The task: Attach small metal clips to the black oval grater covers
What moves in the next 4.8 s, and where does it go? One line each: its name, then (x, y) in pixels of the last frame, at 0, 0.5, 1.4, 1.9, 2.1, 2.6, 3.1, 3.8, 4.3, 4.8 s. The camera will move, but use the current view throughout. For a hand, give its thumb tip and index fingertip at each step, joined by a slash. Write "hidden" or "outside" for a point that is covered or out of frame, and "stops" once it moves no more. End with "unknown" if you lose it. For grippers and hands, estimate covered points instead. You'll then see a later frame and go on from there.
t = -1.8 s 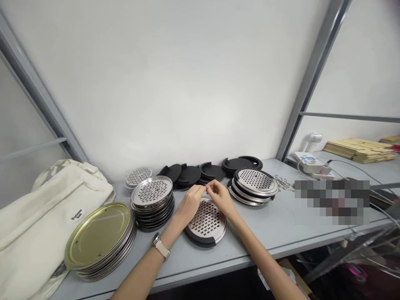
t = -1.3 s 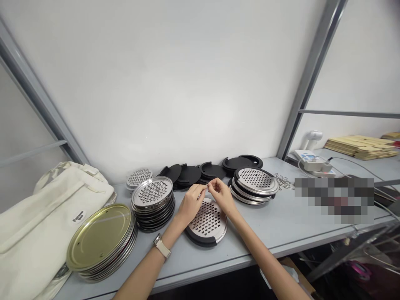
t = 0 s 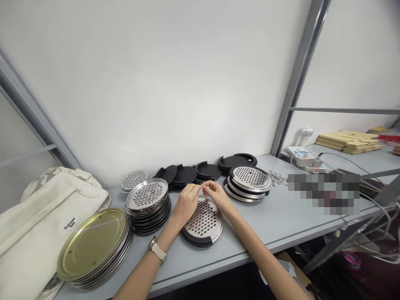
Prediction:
right hand: (202, 185)/(203, 187) (200, 186)/(200, 189) (199, 188)/(203, 195) (197, 193)/(198, 190) (198, 191)/(199, 190) (199, 189)/(201, 195) (198, 192)/(198, 190) (201, 184)/(202, 193) (199, 188)/(201, 193) (201, 185)/(201, 189)

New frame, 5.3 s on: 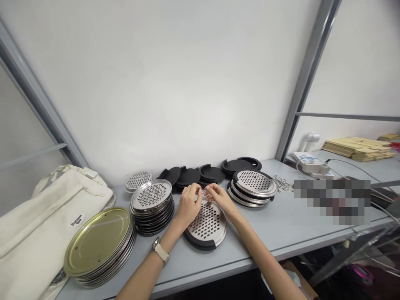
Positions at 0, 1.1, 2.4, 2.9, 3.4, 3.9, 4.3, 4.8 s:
round steel grater with black cover: (205, 225) (205, 225) (205, 225) (205, 225) (205, 225) (205, 227) (203, 226) (201, 210)
small metal clip: (203, 191) (202, 190) (203, 189) (205, 188) (208, 185) (227, 200) (223, 204) (224, 203)
left hand: (199, 191)/(202, 192) (200, 188)/(199, 187) (202, 188)/(202, 188) (202, 190)/(202, 192) (207, 202)/(207, 205) (213, 213)/(212, 204) (208, 254)/(206, 215) (200, 225)/(200, 208)
right hand: (205, 187)/(206, 191) (203, 191)/(204, 192) (202, 191)/(203, 194) (204, 187)/(207, 191) (207, 185)/(211, 191) (225, 196)/(230, 204) (222, 204)/(227, 211) (224, 202)/(229, 210)

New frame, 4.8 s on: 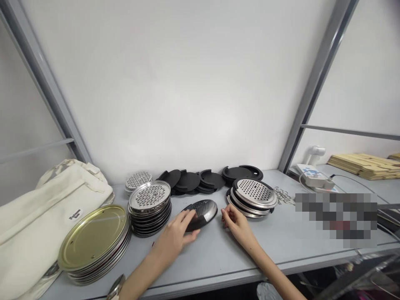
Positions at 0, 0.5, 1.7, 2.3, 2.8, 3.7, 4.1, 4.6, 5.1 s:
round steel grater with black cover: (198, 215) (197, 213) (205, 237) (203, 236) stops
left hand: (196, 230)/(197, 212) (182, 205)/(183, 206) (211, 204)/(208, 209) (211, 210)/(215, 213) (209, 212)/(217, 215) (209, 209)/(215, 212) stops
right hand: (222, 209)/(227, 217) (223, 209)/(226, 217) (224, 212)/(220, 213) (222, 215)/(219, 215) (222, 216)/(218, 216) (226, 216)/(219, 212) (227, 214)/(221, 213) (222, 216)/(218, 213) (221, 216)/(217, 215)

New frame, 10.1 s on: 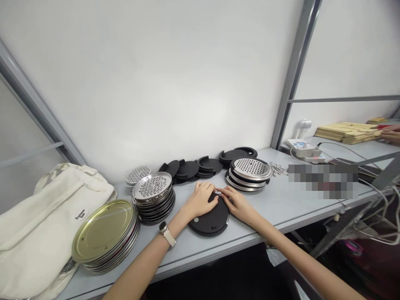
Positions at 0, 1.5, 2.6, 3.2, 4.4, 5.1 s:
right hand: (222, 195)/(214, 190) (224, 196)/(222, 199) (223, 194)/(221, 196) stops

